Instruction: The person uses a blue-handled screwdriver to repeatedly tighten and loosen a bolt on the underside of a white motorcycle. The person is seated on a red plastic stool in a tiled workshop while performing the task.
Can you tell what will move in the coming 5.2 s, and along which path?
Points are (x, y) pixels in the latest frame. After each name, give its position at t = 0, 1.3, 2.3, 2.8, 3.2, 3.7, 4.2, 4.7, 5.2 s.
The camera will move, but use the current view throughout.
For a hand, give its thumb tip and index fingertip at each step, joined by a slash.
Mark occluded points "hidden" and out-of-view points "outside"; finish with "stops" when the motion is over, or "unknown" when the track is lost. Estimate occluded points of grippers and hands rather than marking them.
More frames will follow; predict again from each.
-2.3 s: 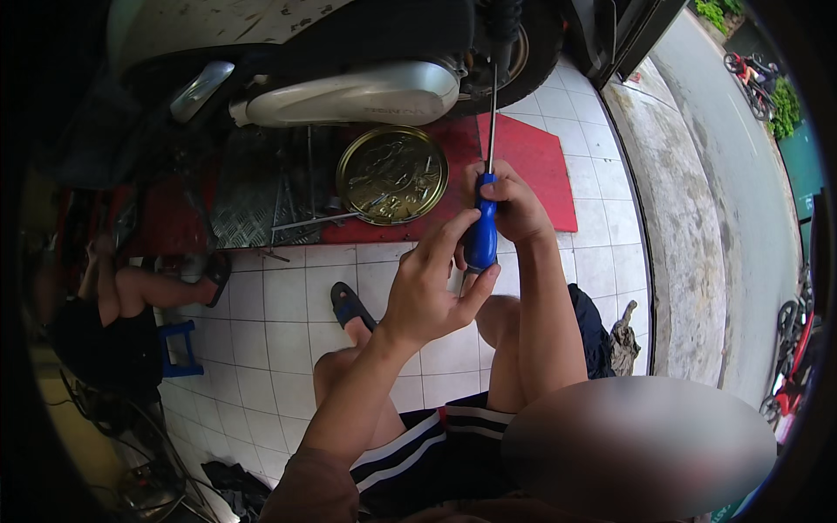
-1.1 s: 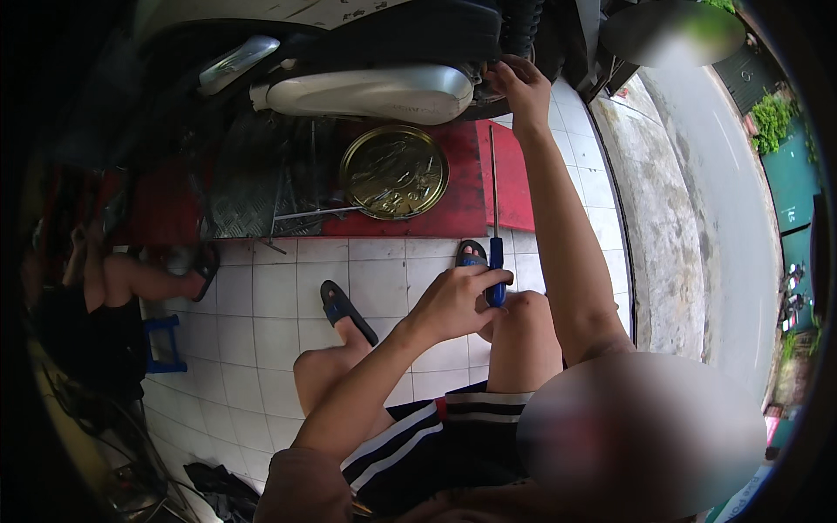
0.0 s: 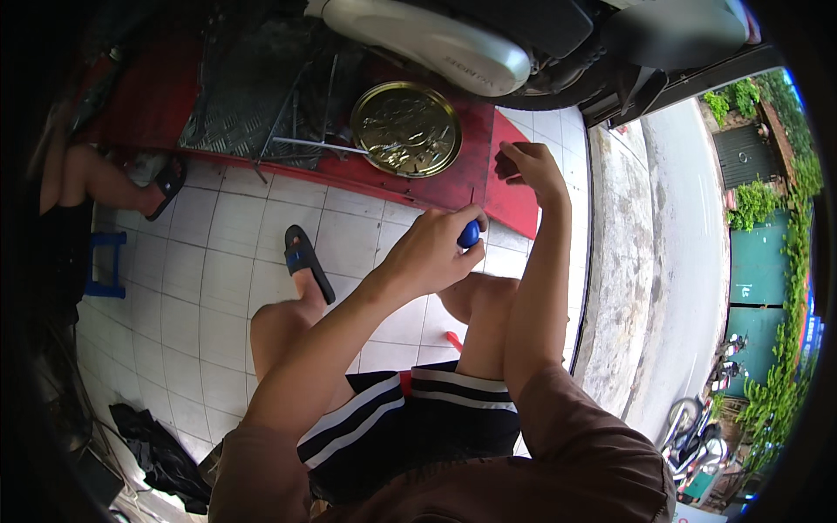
blue-handled screwdriver: (471, 228) (567, 134) (624, 104) (627, 105) (632, 126) (642, 111) (630, 108) (646, 123) (654, 113)
left hand: (479, 247)/(478, 234) (566, 212)/(575, 172) (628, 171)/(581, 163) (633, 173)/(586, 165) (653, 171)/(601, 170) (651, 154)/(602, 199) (605, 123)/(623, 186) (632, 146)/(638, 195) (661, 165)/(618, 184)
right hand: (502, 141)/(498, 157) (571, 108)/(550, 132) (634, 117)/(594, 93) (627, 108)/(587, 84) (626, 101)/(606, 110) (636, 118)/(612, 81) (638, 109)/(603, 76) (647, 128)/(615, 96) (656, 126)/(624, 90)

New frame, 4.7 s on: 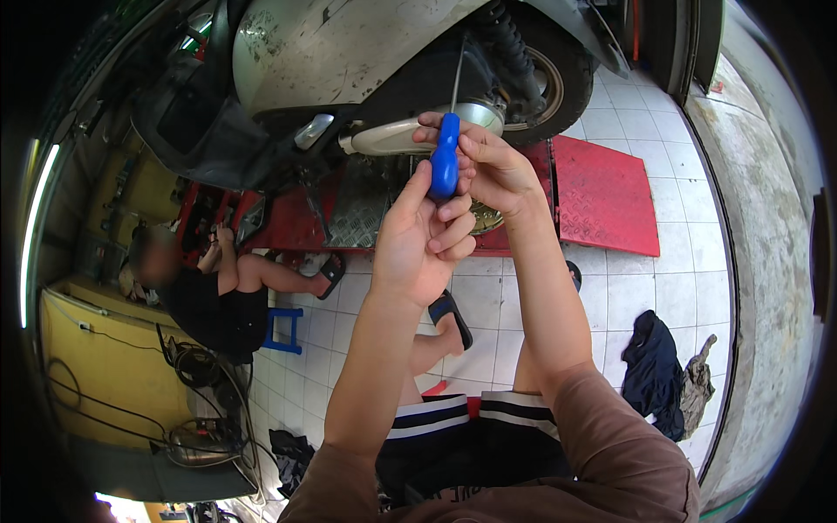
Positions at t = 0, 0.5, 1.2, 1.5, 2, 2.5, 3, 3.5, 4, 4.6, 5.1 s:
blue-handled screwdriver: (450, 126) (434, 119) (449, 124) (449, 125) (442, 129) (445, 125) (439, 127) (428, 135) (440, 137) (444, 140) (503, 150)
left hand: (423, 162)/(461, 188) (429, 161)/(455, 188) (450, 170)/(441, 198) (419, 167)/(447, 186) (456, 186)/(424, 167) (462, 177)/(433, 153) (448, 169)/(437, 162) (405, 165)/(433, 180) (421, 176)/(439, 172) (443, 172)/(458, 168) (526, 187)/(530, 189)
right hand: (467, 122)/(430, 126) (451, 121)/(421, 122) (458, 126)/(432, 119) (467, 124)/(436, 122) (459, 118)/(435, 116) (466, 121)/(438, 118) (452, 132)/(426, 122) (433, 137)/(417, 135) (442, 135)/(437, 147) (474, 33)/(479, 22) (489, 25)/(496, 20)

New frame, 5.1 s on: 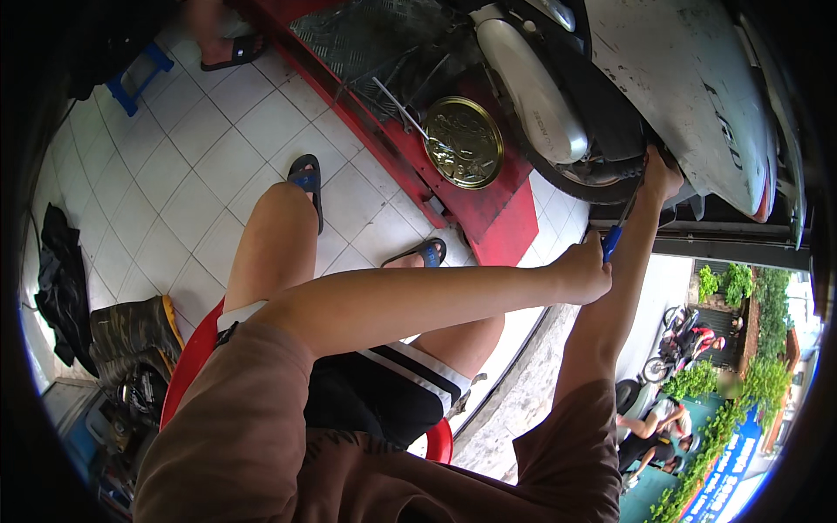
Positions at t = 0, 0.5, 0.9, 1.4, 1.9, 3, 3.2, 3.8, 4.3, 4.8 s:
blue-handled screwdriver: (615, 233) (459, 243) (454, 238) (471, 233) (478, 239) (496, 133) (497, 120) stops
left hand: (606, 267)/(593, 258) (436, 275)/(434, 274) (428, 271)/(425, 267) (465, 251)/(449, 242) (453, 266)/(459, 249) (483, 169)/(479, 134) (477, 157)/(476, 120) (478, 161)/(476, 123) stops
right hand: (650, 143)/(652, 146) (510, 180)/(511, 180) (490, 182)/(492, 178) (534, 188)/(545, 181) (543, 192)/(549, 179) (503, 146)/(507, 116) (492, 140)/(502, 109) (497, 140)/(498, 115) stops

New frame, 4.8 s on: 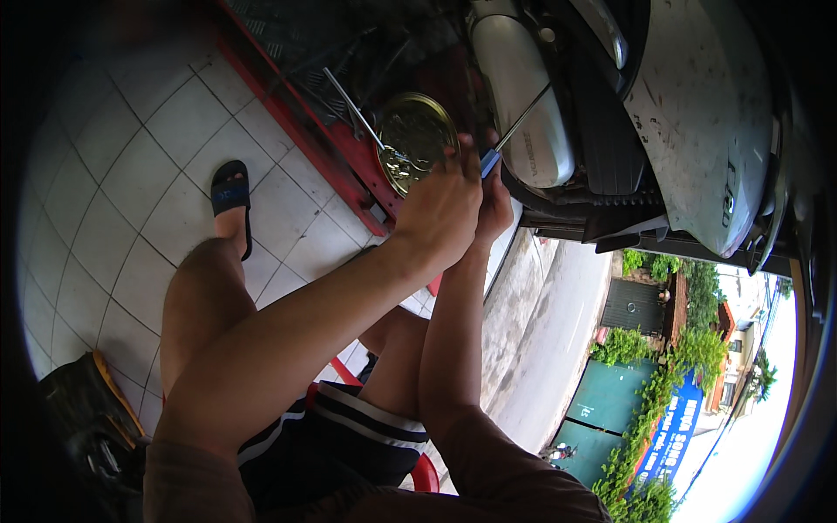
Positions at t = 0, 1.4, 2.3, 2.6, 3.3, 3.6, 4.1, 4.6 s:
blue-handled screwdriver: (493, 154) (437, 174) (456, 161) (457, 163) (427, 223) (444, 222) (486, 260) (496, 259)
left hand: (464, 200)/(462, 155) (443, 223)/(430, 199) (440, 229)/(439, 189) (441, 229)/(439, 194) (399, 274)/(398, 269) (390, 288)/(390, 274) (427, 296)/(414, 289) (447, 311)/(449, 307)
right hand: (500, 179)/(488, 133) (440, 164)/(426, 165) (447, 155)/(444, 166) (453, 158)/(444, 165) (415, 206)/(415, 215) (427, 205)/(428, 223) (514, 226)/(505, 253) (515, 238)/(504, 244)

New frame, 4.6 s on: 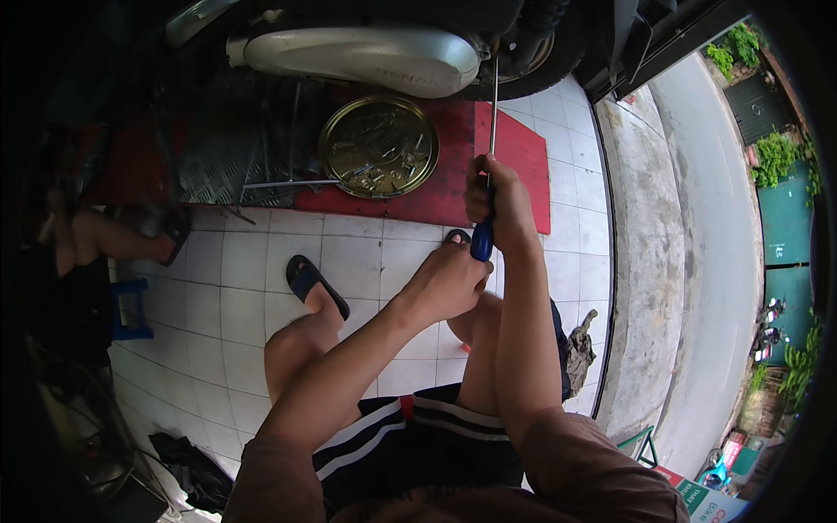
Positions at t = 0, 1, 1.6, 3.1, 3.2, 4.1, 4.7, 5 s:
blue-handled screwdriver: (489, 194) (486, 162) (490, 160) (441, 232) (439, 234) (471, 232) (476, 220) (471, 217)
left hand: (477, 279)/(482, 272) (500, 247)/(489, 249) (499, 243)/(478, 242) (445, 291)/(426, 281) (447, 295)/(430, 283) (463, 283)/(451, 268) (472, 293)/(449, 281) (482, 295)/(451, 281)
right hand: (490, 156)/(477, 175) (502, 166)/(461, 148) (492, 159)/(474, 159) (448, 235)/(441, 225) (445, 234)/(437, 225) (473, 220)/(471, 213) (465, 157)/(466, 174) (455, 155)/(459, 179)

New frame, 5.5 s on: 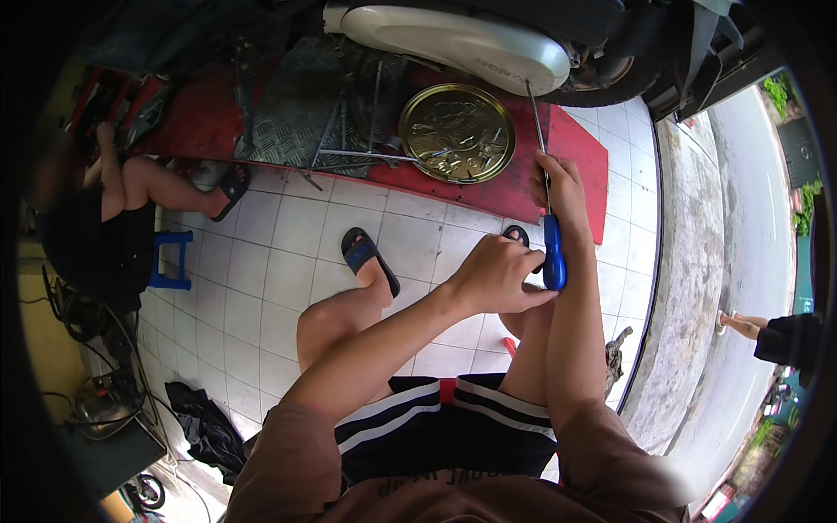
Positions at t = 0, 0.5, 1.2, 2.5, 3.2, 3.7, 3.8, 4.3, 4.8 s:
blue-handled screwdriver: (551, 220) (551, 219) (551, 220) (549, 220) (548, 218) (552, 212) (551, 211) (548, 206) (517, 197)
left hand: (550, 289)/(530, 275) (552, 289)/(530, 274) (550, 292)/(529, 274) (546, 290)/(527, 275) (545, 289)/(525, 275) (543, 290)/(523, 273) (542, 288)/(524, 272) (531, 283)/(515, 260) (516, 272)/(496, 257)

